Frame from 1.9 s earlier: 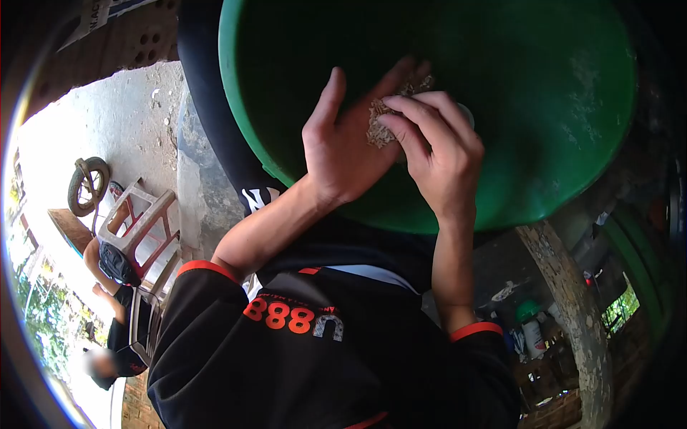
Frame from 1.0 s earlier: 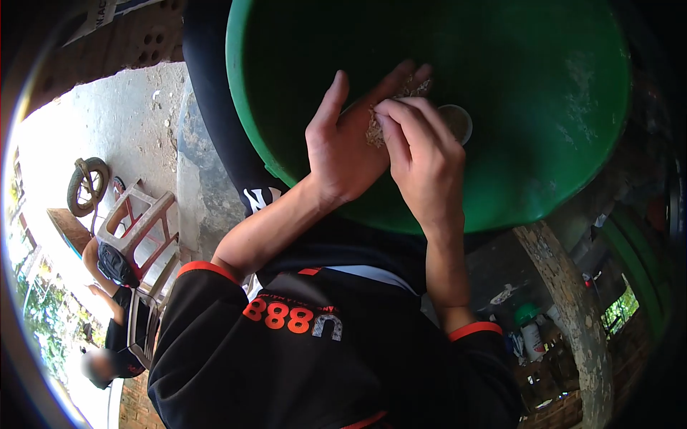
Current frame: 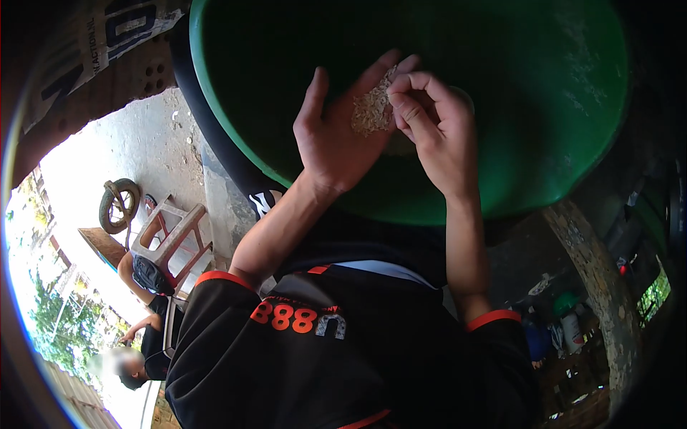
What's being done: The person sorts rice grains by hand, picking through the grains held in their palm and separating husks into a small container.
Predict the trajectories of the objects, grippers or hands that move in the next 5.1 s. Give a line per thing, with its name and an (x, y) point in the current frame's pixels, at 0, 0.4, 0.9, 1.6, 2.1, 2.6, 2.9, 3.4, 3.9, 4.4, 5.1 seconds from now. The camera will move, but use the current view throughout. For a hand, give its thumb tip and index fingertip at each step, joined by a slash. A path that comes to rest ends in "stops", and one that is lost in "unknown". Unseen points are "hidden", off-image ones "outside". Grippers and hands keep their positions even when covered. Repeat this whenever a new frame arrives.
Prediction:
handful of rice grains: (374, 108) (363, 119) (364, 120) (365, 122) (381, 113) (354, 105) (350, 112) (346, 114) (361, 109) (371, 118) (357, 114)
right hand: (389, 100)/(390, 95) (366, 113)/(364, 98) (364, 116)/(360, 103) (380, 111)/(379, 100) (421, 104)/(417, 95) (450, 111)/(451, 81) (400, 124)/(348, 89) (398, 123)/(339, 96) (406, 109)/(382, 75) (385, 105)/(385, 94) (398, 78)/(385, 84)

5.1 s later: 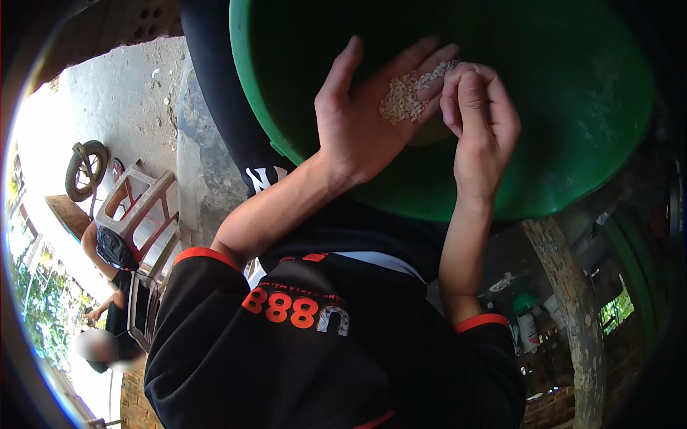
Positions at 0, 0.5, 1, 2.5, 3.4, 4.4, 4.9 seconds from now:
handful of rice grains: (406, 98) (403, 94) (421, 102) (411, 108) hidden (430, 126) (438, 129)
left hand: (345, 35)/(433, 42) (364, 40)/(425, 44) (361, 34)/(446, 40) (348, 35)/(449, 48) unknown
right hand: (466, 75)/(448, 76) (504, 114)/(496, 119) (460, 99)/(468, 79) (424, 101)/(429, 90) (452, 136)/(460, 128) (447, 118)/(457, 111) (447, 119)/(458, 109)

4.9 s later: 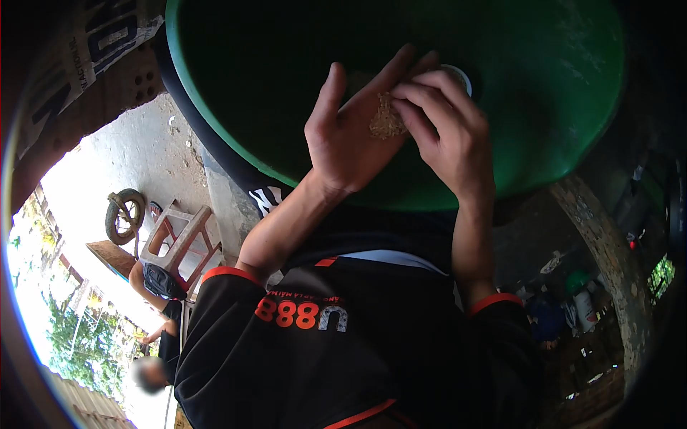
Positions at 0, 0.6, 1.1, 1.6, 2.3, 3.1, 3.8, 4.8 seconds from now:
handful of rice grains: (388, 117) (386, 112) (390, 107) (382, 115) (373, 108) (361, 100) (336, 102) (330, 101)
right hand: (398, 104)/(400, 91) (410, 110)/(410, 101) (445, 101)/(448, 89) (395, 119)/(396, 105) (404, 109)/(403, 104) (421, 96)/(423, 82) (398, 96)/(341, 70) (396, 121)/(320, 100)

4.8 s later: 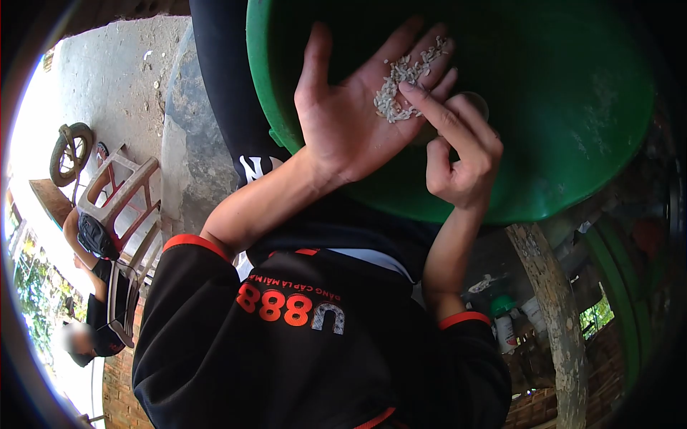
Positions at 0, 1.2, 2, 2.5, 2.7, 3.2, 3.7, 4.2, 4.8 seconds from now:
small white cup of husks: (467, 113) hidden (464, 111) (528, 142) (524, 141) (520, 142) (518, 142) (508, 136) (462, 113)
left hand: (304, 26)/(422, 24) (341, 38)/(372, 31) (418, 79)/(409, 57) (447, 123)/(445, 96) (458, 138)/(463, 116) (434, 149)/(428, 142) (432, 113)/(427, 102) (403, 64)/(420, 77) (402, 57)/(431, 60)
right hand: (446, 136)/(404, 88) (463, 106)/(475, 103) (443, 127)/(482, 96) (506, 143)/(551, 129) (499, 144)/(546, 126) (496, 145)/(542, 127) (497, 144)/(539, 129) (487, 144)/(530, 120) (443, 131)/(480, 97)

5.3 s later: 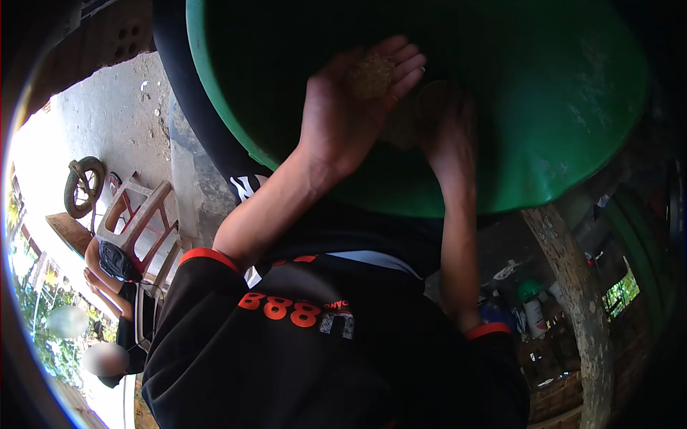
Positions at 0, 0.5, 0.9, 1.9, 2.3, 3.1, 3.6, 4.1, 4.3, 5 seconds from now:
handful of rice grains: (370, 75) (350, 62) (352, 60) (360, 62) (364, 63) (363, 74) (369, 72) (379, 73) (372, 75) (379, 84)
left hand: (356, 47)/(401, 41) (320, 41)/(369, 13) (315, 36)/(370, 9) (328, 39)/(385, 16) (336, 42)/(394, 21) (341, 44)/(396, 37) (356, 47)/(386, 38) (349, 41)/(409, 28) (342, 40)/(403, 27) (355, 44)/(413, 39)
right hand: (417, 123)/(453, 78) (422, 101)/(447, 66) (373, 91)/(375, 74) (358, 79)/(356, 67) (372, 81)/(371, 63) (379, 74)/(392, 71) (462, 114)/(469, 108) (392, 80)/(398, 61) (384, 76)/(386, 60) (405, 64)/(401, 50)

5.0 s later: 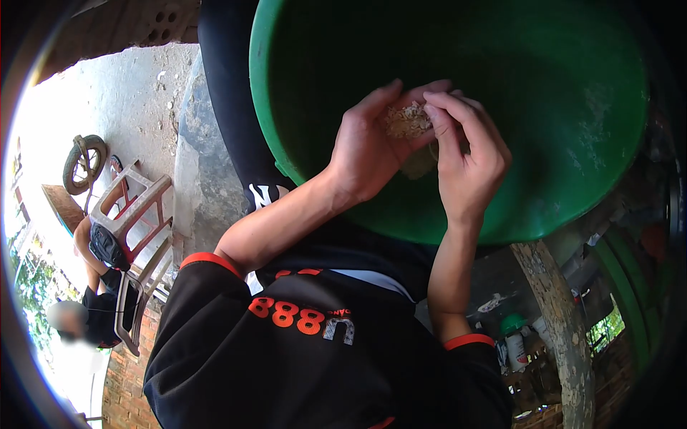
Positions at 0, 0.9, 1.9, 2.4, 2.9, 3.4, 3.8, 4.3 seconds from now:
handful of rice grains: (407, 119) (407, 113) (409, 112) (423, 124) (424, 122) (424, 120) (424, 122) (423, 131)
left hand: (393, 80)/(442, 83) (387, 79)/(438, 78) (386, 75)/(436, 78) (409, 89)/(451, 93) (410, 94)/(444, 91) (415, 87)/(455, 91) (415, 87)/(455, 93) (418, 95)/(459, 106)
right hand: (434, 106)/(434, 94) (471, 140)/(475, 131) (477, 142)/(481, 139) (446, 127)/(456, 118) (454, 127)/(463, 123) (492, 137)/(494, 129) (476, 137)/(478, 129) (447, 130)/(451, 124)

